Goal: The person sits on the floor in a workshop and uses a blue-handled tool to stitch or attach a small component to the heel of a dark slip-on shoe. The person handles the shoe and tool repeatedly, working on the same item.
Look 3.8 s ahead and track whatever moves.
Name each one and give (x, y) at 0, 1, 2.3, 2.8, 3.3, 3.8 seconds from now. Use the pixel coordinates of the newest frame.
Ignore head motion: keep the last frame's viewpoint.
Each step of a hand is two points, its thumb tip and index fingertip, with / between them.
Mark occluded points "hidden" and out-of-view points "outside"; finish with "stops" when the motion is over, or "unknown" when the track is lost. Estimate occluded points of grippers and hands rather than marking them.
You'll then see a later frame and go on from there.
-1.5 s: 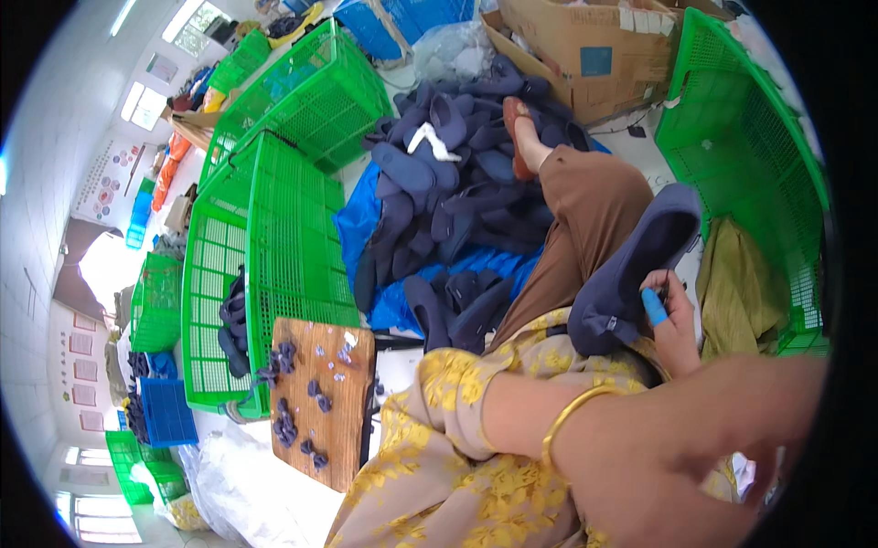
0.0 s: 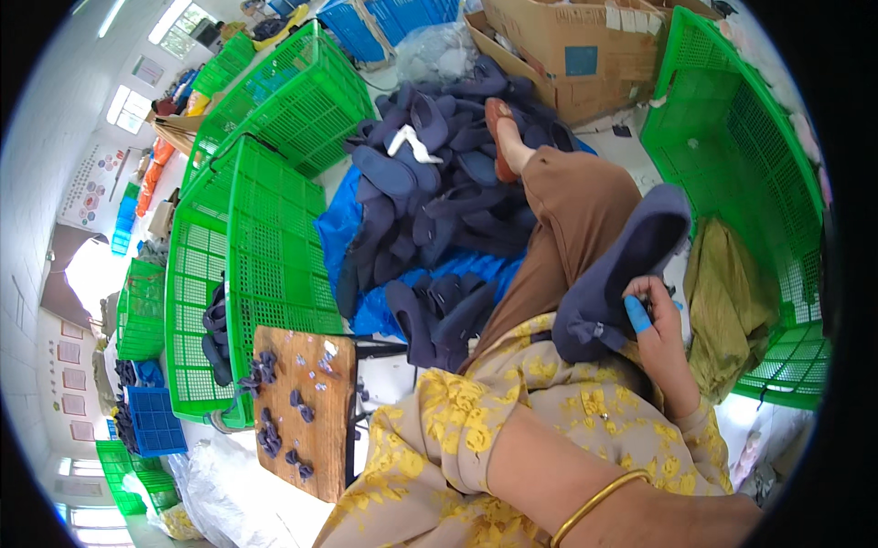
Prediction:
navy slip-on shoe with bow: (620, 274) (625, 273) (609, 254) (619, 262) stops
small black thread snips: (645, 301) (712, 298) (646, 303) (729, 313) (717, 336) (646, 333)
right hand: (631, 304)/(631, 300) (686, 310)/(684, 296) (607, 330)/(606, 313) (705, 323)/(707, 310) (693, 325)/(691, 315) (618, 368)/(601, 343)

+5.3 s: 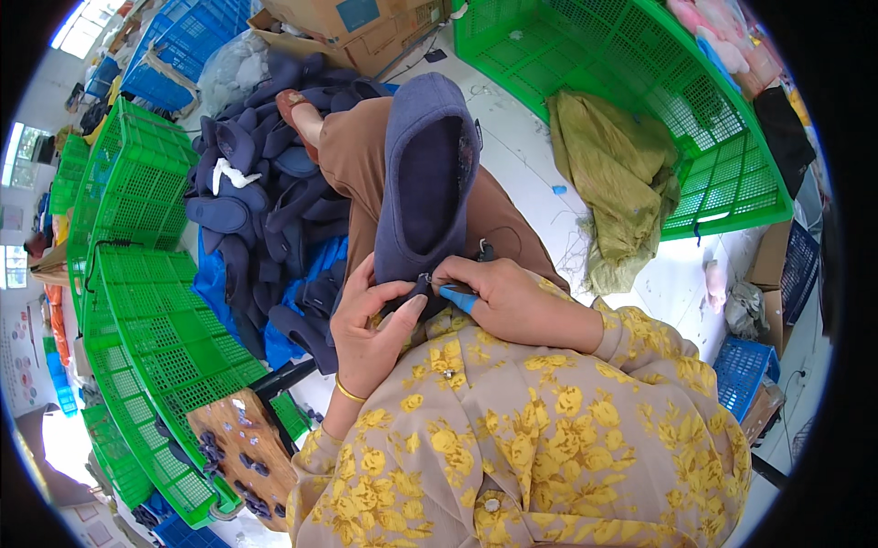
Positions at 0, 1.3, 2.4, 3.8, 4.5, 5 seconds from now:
small black thread snips: (484, 253) (481, 255) (471, 255) (430, 289) (412, 286) (444, 202)
right hand: (461, 296)/(439, 280) (456, 296)/(437, 282) (456, 301)/(442, 277) (443, 285)/(425, 282) (425, 282)/(404, 278) (406, 263)/(394, 254)

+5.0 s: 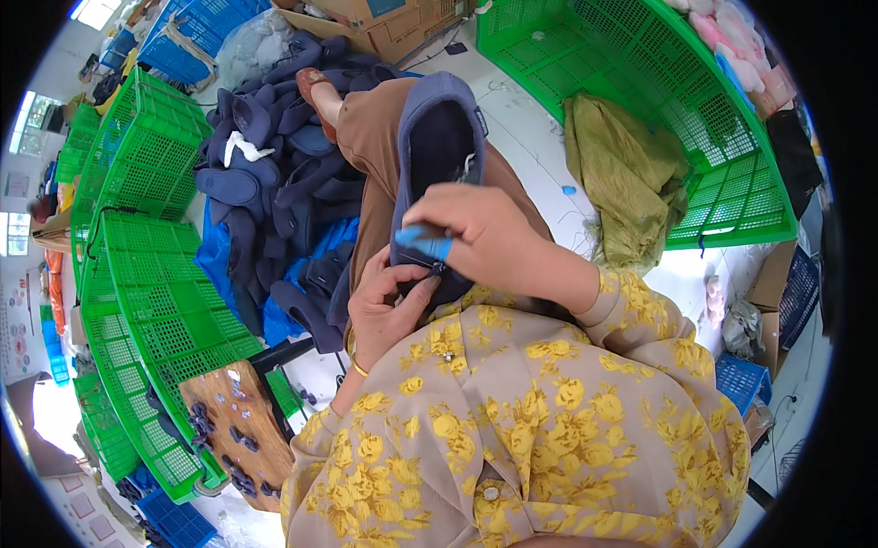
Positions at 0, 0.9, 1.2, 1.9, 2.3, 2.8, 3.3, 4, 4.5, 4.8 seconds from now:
navy slip-on shoe with bow: (438, 171) (441, 180) (424, 173) (395, 215) (401, 229) (424, 232) (422, 233) (401, 233) (412, 230) (413, 239)
small black thread snips: (464, 181) (448, 235) (456, 183) (529, 208) (520, 202) (517, 187) (507, 189) (505, 206) (526, 190) (564, 214)
left hand: (434, 285)/(424, 271) (428, 283)/(420, 267) (428, 283)/(422, 272) (455, 269)/(454, 249) (364, 218)/(358, 217) (409, 203)/(402, 198) (403, 257)/(406, 264) (365, 204)/(368, 214) (411, 194)/(422, 191) (421, 194)/(423, 173)
right hand: (421, 238)/(411, 226) (434, 271)/(428, 262) (419, 195)/(415, 198) (473, 251)/(473, 217) (484, 240)/(467, 207) (468, 231)/(463, 204) (458, 221)/(463, 210) (472, 236)/(475, 206) (501, 200)/(497, 192) (535, 232)/(527, 227)

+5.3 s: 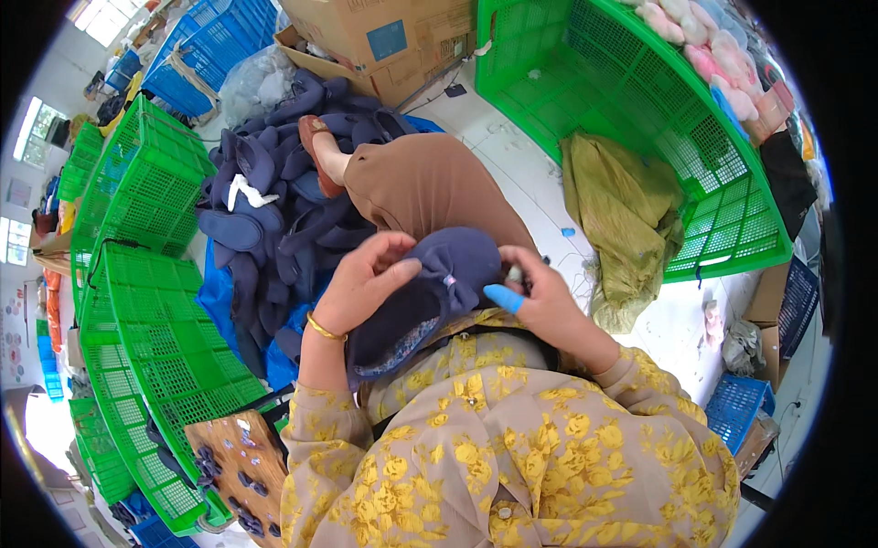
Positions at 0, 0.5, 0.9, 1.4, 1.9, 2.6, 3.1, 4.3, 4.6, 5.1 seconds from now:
navy slip-on shoe with bow: (418, 301) (450, 264) (448, 263) stops
small black thread snips: (514, 275) (490, 176) (496, 166) (541, 241) (658, 235) (680, 237) (510, 172) (460, 190) stops
left hand: (411, 268)/(414, 249) (423, 241)/(407, 227) (418, 220)/(413, 201) (410, 214)/(405, 189) (405, 206)/(394, 188) (415, 203)/(414, 195) (416, 211)/(408, 192) (420, 227)/(413, 220) (402, 221)/(410, 220) (369, 223)/(382, 219)
right hand: (491, 292)/(497, 264) (456, 180)/(455, 174) (475, 175)/(474, 163) (511, 257)/(508, 236) (633, 236)/(627, 232) (674, 232)/(672, 230) (455, 218)/(459, 186) (448, 198)/(457, 201) (444, 195)/(453, 198) (448, 201)/(456, 197)

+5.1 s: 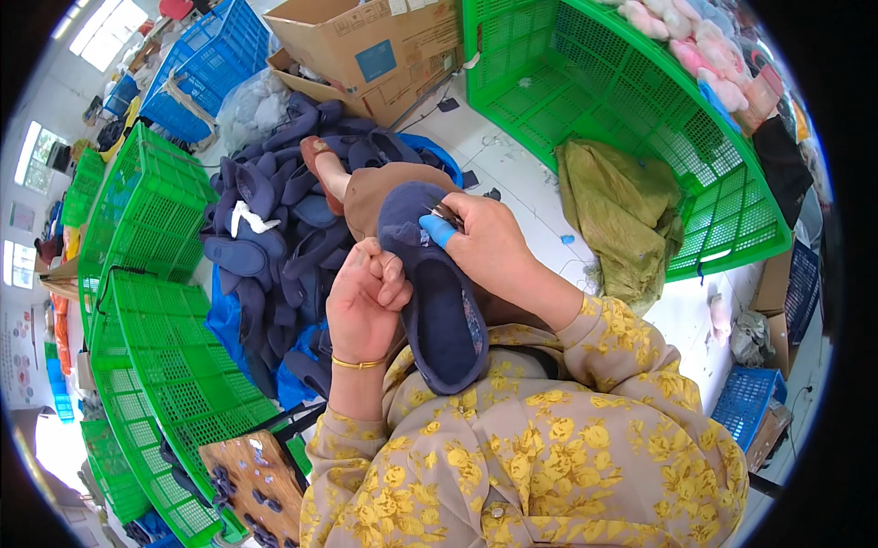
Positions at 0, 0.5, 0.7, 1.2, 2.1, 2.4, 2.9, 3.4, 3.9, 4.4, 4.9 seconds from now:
navy slip-on shoe with bow: (435, 288) (434, 291) (432, 288) (430, 288) (444, 285) (435, 289) (435, 285) (429, 289) (433, 290) (436, 333) (451, 311)
small black thread snips: (450, 216) (448, 223) (481, 237) (511, 242) (515, 239) (495, 255) (495, 215) (485, 245) (487, 248) hidden hidden
left hand: (362, 254)/(374, 250) (392, 239)/(392, 250) (396, 237)/(399, 248) (386, 233)/(396, 241) (406, 240)/(411, 243) (408, 246)/(407, 244) (408, 242)/(405, 244) (398, 252)/(396, 262) (413, 284)/(399, 268) (411, 317)/(412, 306) (454, 283)/(431, 297)
right hand: (437, 227)/(446, 221) (430, 229)/(442, 224) (444, 252)/(455, 222) (472, 252)/(495, 268) (505, 255)/(499, 236) (467, 271)/(479, 291) (464, 253)/(468, 244) (463, 297)/(464, 282) (467, 293)/(465, 280) (475, 357)/(479, 351) (458, 353)/(462, 347)

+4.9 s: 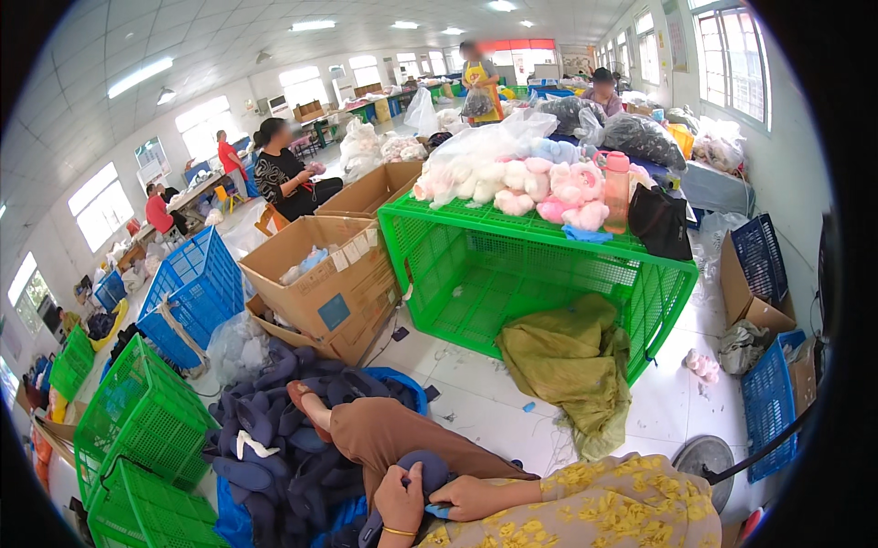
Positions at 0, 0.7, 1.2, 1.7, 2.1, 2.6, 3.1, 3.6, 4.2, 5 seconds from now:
navy slip-on shoe with bow: (423, 486) (421, 490) (416, 491) (400, 488) (398, 495) (412, 500) stops
small black thread snips: hidden hidden hidden hidden hidden hidden (463, 512) (462, 515) (464, 476) (463, 464)
left hand: (419, 467)/(406, 481) (405, 469)/(405, 479) (422, 490)/(416, 490) (431, 507)/(426, 493) (427, 502)/(424, 499) (404, 512)/(390, 500) (420, 496)/(405, 487) (412, 501)/(403, 493) (415, 487)/(415, 478) (409, 484)/(403, 477)
right hand: (437, 513)/(440, 509) (443, 514)/(442, 510) (445, 506)/(449, 504) (442, 505)/(449, 504) (447, 511)/(455, 508) (446, 496)/(463, 502) (456, 518)/(463, 510) (461, 520)/(464, 511) (440, 488)/(456, 495) (442, 474)/(454, 485)

